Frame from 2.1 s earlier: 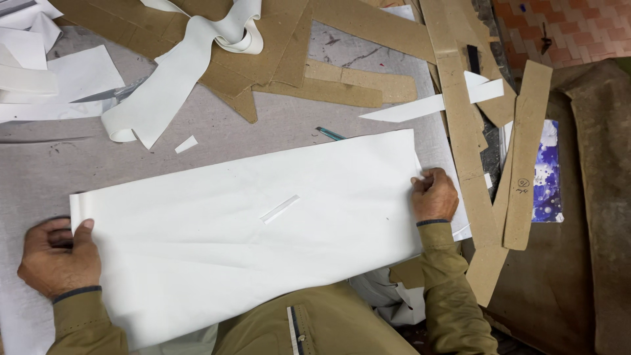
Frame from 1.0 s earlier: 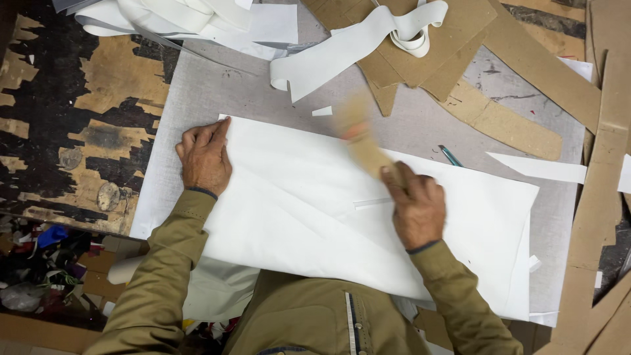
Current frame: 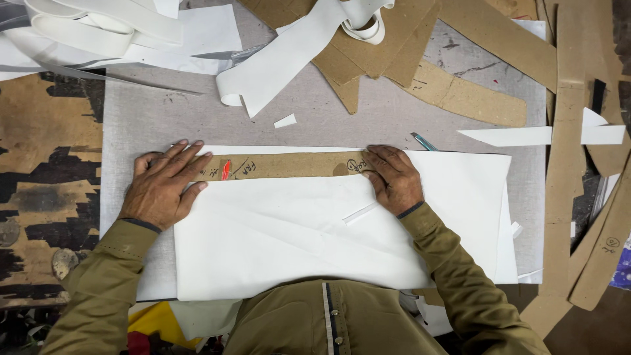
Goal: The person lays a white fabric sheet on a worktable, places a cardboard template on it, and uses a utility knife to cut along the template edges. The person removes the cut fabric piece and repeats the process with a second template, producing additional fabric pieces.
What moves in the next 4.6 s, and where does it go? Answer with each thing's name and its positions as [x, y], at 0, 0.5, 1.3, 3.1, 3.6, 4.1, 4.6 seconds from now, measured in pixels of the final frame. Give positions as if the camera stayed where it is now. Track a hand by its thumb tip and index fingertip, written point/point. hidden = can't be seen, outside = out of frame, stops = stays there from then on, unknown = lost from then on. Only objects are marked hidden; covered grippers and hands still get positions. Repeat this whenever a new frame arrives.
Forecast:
short cardboard template with red mark: [286, 166] [284, 164] [277, 165] [276, 161] [283, 162] [300, 162] [280, 164]
teal utility knife: [424, 142] [424, 142] [424, 142] [293, 167] [225, 169] [341, 175] [385, 178]
left hand: [205, 185]/[209, 158] [203, 182]/[205, 156] [190, 179]/[185, 162] [181, 158]/[215, 155] [196, 161]/[216, 159] [226, 153]/[244, 150] [295, 159]/[289, 162]
right hand: [366, 173]/[366, 154] [363, 178]/[365, 159] [353, 176]/[351, 163] [291, 174]/[278, 169] [199, 178]/[180, 169] [314, 176]/[297, 168] [363, 183]/[347, 171]

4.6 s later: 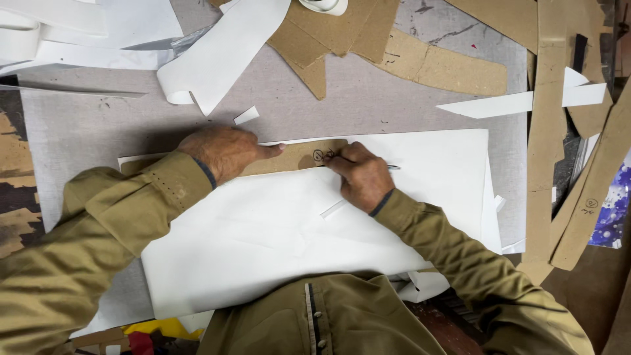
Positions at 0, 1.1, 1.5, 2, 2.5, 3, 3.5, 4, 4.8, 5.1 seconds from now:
short cardboard template with red mark: [251, 160] [271, 155] [298, 157] [298, 158] [309, 159] [305, 159] [305, 154] [305, 157] [298, 153] [307, 158]
teal utility knife: [365, 166] [389, 178] [410, 178] [406, 175] [427, 171] [370, 176] [377, 170] [429, 190] [412, 173] [428, 195]
left hand: [266, 155]/[261, 157] [242, 174]/[256, 155] [277, 175]/[286, 156] [278, 175]/[275, 157] [295, 180]/[295, 161] [328, 196]/[320, 163] [330, 194]/[321, 163] [364, 169]/[364, 157] [388, 157]/[397, 148] [393, 159]/[405, 143]
right hand: [343, 172]/[325, 162] [366, 169]/[364, 154] [397, 167]/[392, 149] [401, 168]/[394, 150] [418, 167]/[427, 146] [341, 178]/[328, 169] [366, 173]/[349, 164] [418, 168]/[423, 155] [406, 156]/[409, 140] [416, 186]/[413, 170]

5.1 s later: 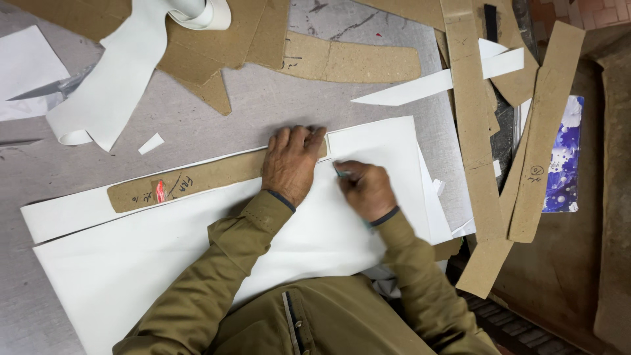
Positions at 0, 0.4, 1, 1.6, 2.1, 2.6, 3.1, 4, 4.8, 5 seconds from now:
short cardboard template with red mark: [219, 173] [224, 218] [219, 222] [219, 222] [219, 222] [219, 222] [219, 222] [219, 222] [480, 116] outside
teal utility knife: [350, 184] [321, 127] [375, 79] [340, 117] [193, 167] [195, 174] [333, 85] [285, 145] [430, 199] [583, 182]
straight white fabric band: hidden [192, 174] [252, 139] [293, 110] [296, 101] [292, 102] [321, 104] [86, 171] hidden hidden
left hand: [311, 155]/[319, 135] [242, 232]/[213, 207] [123, 197]/[108, 197] [153, 162]/[151, 154] [196, 148]/[212, 145] [194, 148]/[211, 145] [242, 141]/[239, 121] [27, 163]/[3, 151] [200, 271]/[151, 245] [190, 260]/[143, 234]
right hand: [342, 176]/[336, 161] [303, 156]/[316, 130] [358, 104]/[369, 89] [328, 103]/[322, 97] [194, 171]/[182, 149] [196, 182]/[183, 162] [322, 115]/[317, 81] [242, 161]/[242, 139] [412, 185]/[419, 173] [555, 158]/[564, 146]

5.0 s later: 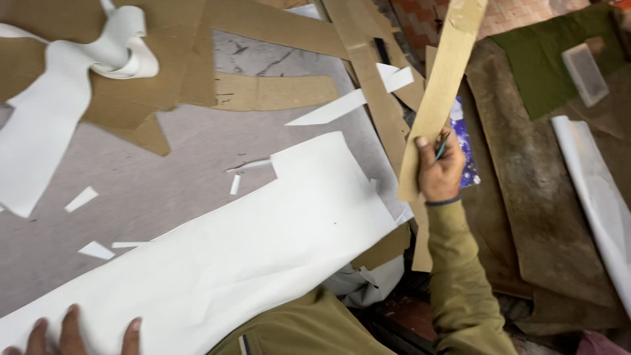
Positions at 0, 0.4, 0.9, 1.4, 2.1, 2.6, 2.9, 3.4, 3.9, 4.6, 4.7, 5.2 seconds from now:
folded white fabric sheet: [207, 271] [207, 271] [175, 287] [175, 292] [400, 285] [142, 345] [168, 257] [183, 243] [185, 245] [186, 249] [187, 257] [180, 256]
short cardboard template with red mark: [444, 84] [401, 113] [397, 101] stops
teal utility knife: [441, 149] [411, 153] [324, 190] [333, 187] [381, 209] [421, 228] [309, 143] [382, 254] [373, 256] [381, 254] [388, 263] [306, 226]
left hand: [127, 321]/[66, 305] [52, 347]/outside outside outside [192, 330]/[193, 332] outside outside outside outside outside outside outside
right hand: [417, 136]/[421, 127] [387, 151]/[396, 155] [326, 181]/[340, 181] [338, 170]/[347, 172] [421, 230]/[416, 233] [393, 192]/[387, 193] [314, 116]/[321, 111] [361, 232]/[371, 226] [353, 239]/[350, 240] [368, 232]/[372, 233] [367, 228]/[374, 225] [302, 201]/[317, 177]

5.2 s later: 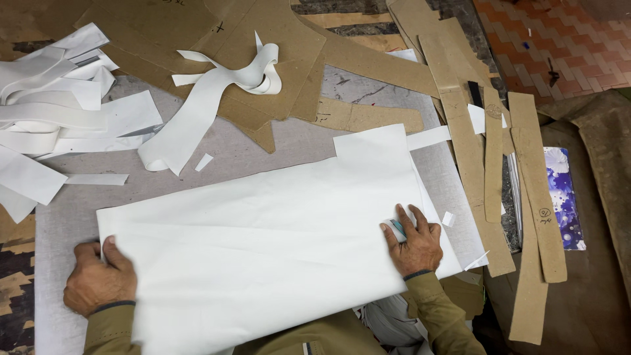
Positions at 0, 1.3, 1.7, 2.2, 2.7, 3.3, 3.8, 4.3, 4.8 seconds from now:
folded white fabric sheet: [276, 247] [346, 203] stops
teal utility knife: [398, 229] [434, 210] hidden hidden hidden [440, 188] stops
stack of large cardboard patterns: [217, 54] [217, 54] [217, 54] [200, 50] [232, 32] [194, 38] [247, 84] [262, 98] [262, 98]
curled white fabric offcut: [204, 101] [204, 101] [204, 101] [204, 101] [180, 68] [168, 51] [232, 113] stops
long taped cardboard strip: [463, 143] [463, 143] [463, 143] [463, 143] [463, 143] [463, 143] [463, 143] [463, 143] [471, 132]
left hand: [110, 243]/[102, 261] [256, 267]/[224, 233] [243, 270]/[212, 235] [254, 180]/[228, 151] [204, 89]/[215, 46] [199, 65]/[195, 53] [265, 141]/[267, 112] [305, 282]/[301, 254] [339, 280]/[332, 228]
right hand: [383, 228]/[400, 210] [418, 208]/[430, 197] [368, 134]/[379, 106] [307, 93]/[316, 83] [295, 52]/[295, 39] [233, 72]/[231, 67] [409, 160]/[430, 138] [502, 201]/[521, 186] [467, 185]/[495, 168]

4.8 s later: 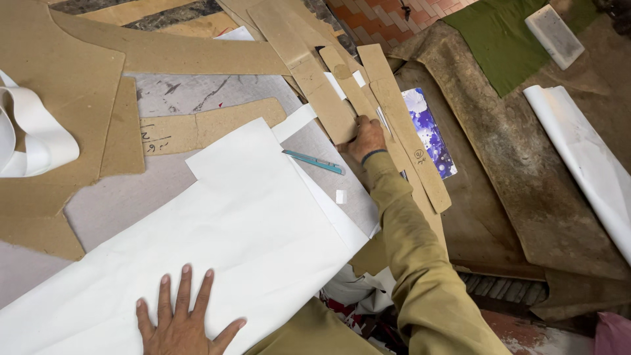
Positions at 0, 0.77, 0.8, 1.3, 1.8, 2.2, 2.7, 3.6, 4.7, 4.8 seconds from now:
teal utility knife: [314, 162] [314, 162] [314, 162] [314, 162] [314, 162] [314, 162] [314, 162] [283, 197] [327, 101] [326, 103]
long wide cardboard template: [404, 128] [386, 101] [388, 107] [392, 119] [321, 104] outside [83, 345] [132, 312] [255, 179] [255, 183]
long taped cardboard strip: [320, 94] [315, 115] stops
left hand: [243, 314]/[212, 266] [241, 309]/[212, 266] [240, 309]/[211, 268] [244, 316]/[212, 272] [233, 339]/[172, 289] outside outside outside [155, 304]/[129, 270] [154, 306]/[129, 274]
right hand: [338, 147]/[357, 121] [406, 154]/[431, 133] [409, 165]/[435, 147] [398, 177]/[423, 162] [354, 167]/[343, 157] [191, 341]/[161, 349] [278, 203]/[278, 172] [278, 226]/[264, 171] [327, 126]/[333, 106] [325, 129]/[331, 106]

